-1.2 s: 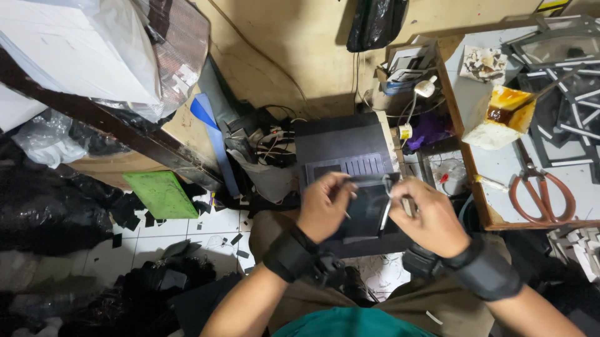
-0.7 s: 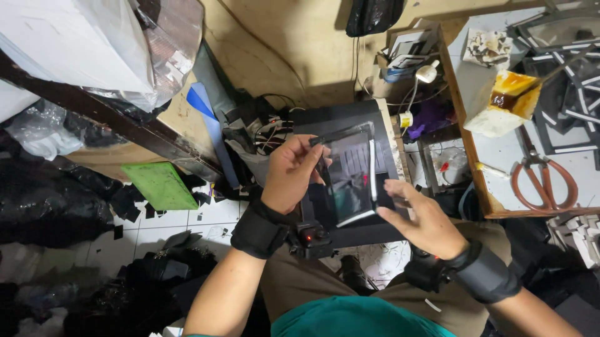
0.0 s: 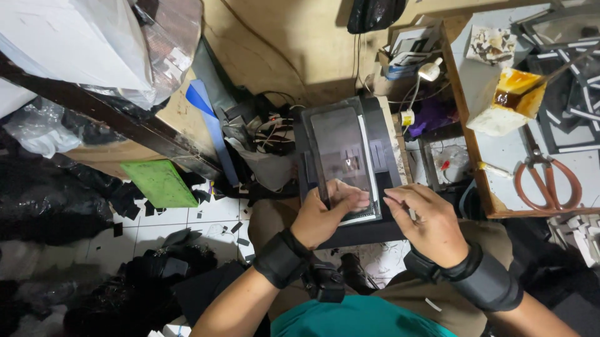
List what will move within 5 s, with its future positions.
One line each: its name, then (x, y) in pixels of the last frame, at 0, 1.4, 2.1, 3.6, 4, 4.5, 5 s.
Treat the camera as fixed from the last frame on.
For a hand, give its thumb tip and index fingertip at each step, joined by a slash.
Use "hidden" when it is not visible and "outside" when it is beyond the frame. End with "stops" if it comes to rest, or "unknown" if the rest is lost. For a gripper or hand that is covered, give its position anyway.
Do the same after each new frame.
clear plastic sheet with black border: (343, 164) (313, 164) (350, 164) (331, 171) stops
white tape backing strip: (367, 158) (408, 232) hidden hidden hidden hidden hidden
left hand: (359, 198)/(361, 193) (327, 183)/(329, 181) (355, 212)/(359, 203) (362, 210)/(360, 213) stops
right hand: (387, 201)/(382, 193) (447, 239)/(447, 253) (391, 191)/(402, 168) (375, 205)/(374, 204) stops

